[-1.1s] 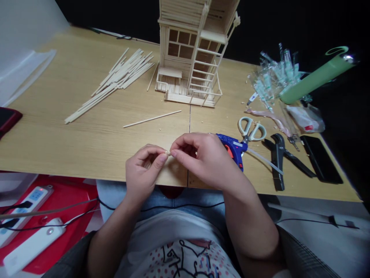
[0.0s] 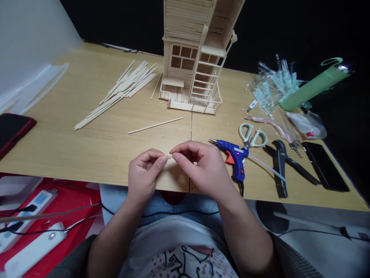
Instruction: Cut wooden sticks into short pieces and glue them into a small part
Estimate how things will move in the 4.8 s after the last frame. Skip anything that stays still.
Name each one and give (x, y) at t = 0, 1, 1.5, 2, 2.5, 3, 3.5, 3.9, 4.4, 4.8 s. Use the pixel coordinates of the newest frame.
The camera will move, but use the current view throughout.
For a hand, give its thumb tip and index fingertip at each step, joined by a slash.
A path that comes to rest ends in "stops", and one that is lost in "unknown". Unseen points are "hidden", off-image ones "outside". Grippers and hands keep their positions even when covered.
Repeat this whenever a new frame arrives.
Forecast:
small glued wooden part: (169, 156) (151, 149) (150, 126) (146, 101) (77, 5) (138, 10) (152, 11) (152, 4) (154, 15) (161, 4)
blue hot glue gun: (235, 154) (235, 154) (265, 148) (314, 138) hidden outside outside outside outside outside
left hand: (167, 158)/(165, 158) (150, 149)/(151, 155) (147, 124)/(149, 136) (151, 94)/(147, 112) outside/(76, 27) outside/(132, 40) outside/(143, 38) outside/(145, 34) outside/(145, 39) outside/(151, 23)
right hand: (174, 156)/(169, 156) (234, 159)/(235, 162) unknown

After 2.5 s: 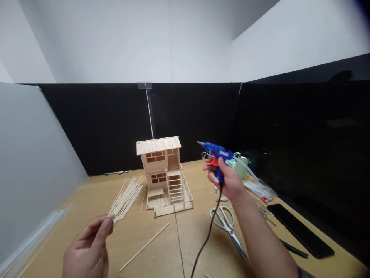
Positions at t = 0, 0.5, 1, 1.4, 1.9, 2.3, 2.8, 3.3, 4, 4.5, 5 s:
small glued wooden part: (112, 218) (137, 204) (142, 198) (142, 198) (143, 197) (146, 192) (175, 138) (177, 136) stops
blue hot glue gun: (219, 154) (191, 137) (190, 137) (190, 137) (190, 137) (190, 138) (209, 168) (217, 181) stops
left hand: (110, 219)/(107, 221) (139, 202)/(133, 208) (144, 198)/(139, 203) (146, 197)/(139, 203) (145, 197)/(140, 201) (146, 192)/(142, 195) (174, 138)/(172, 141) (176, 135)/(174, 137) stops
right hand: (217, 157)/(206, 162) (186, 137)/(187, 146) (186, 139)/(187, 148) (186, 139)/(188, 149) (186, 140)/(189, 149) (186, 141)/(188, 148) (208, 166)/(201, 173) (215, 182)/(208, 187) stops

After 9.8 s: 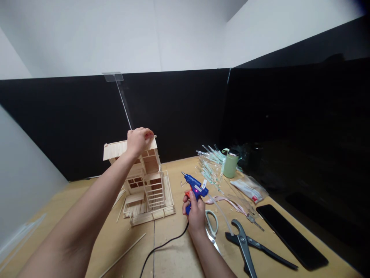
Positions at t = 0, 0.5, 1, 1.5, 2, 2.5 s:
left hand: (152, 135)/(154, 136) (151, 136)/(153, 135) (147, 139)/(154, 139) stops

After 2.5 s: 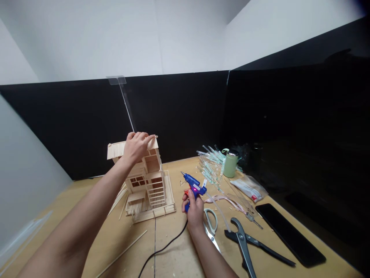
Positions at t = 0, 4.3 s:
blue hot glue gun: (194, 186) outside
left hand: (147, 141)/(155, 137) outside
right hand: (190, 189)/(185, 194) (177, 270)/(169, 255)

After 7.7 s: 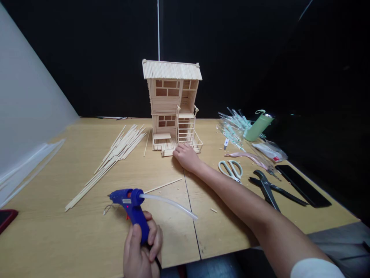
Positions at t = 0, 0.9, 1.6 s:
right hand: (174, 155)/(173, 158) (158, 176)/(156, 177) (177, 199)/(172, 202)

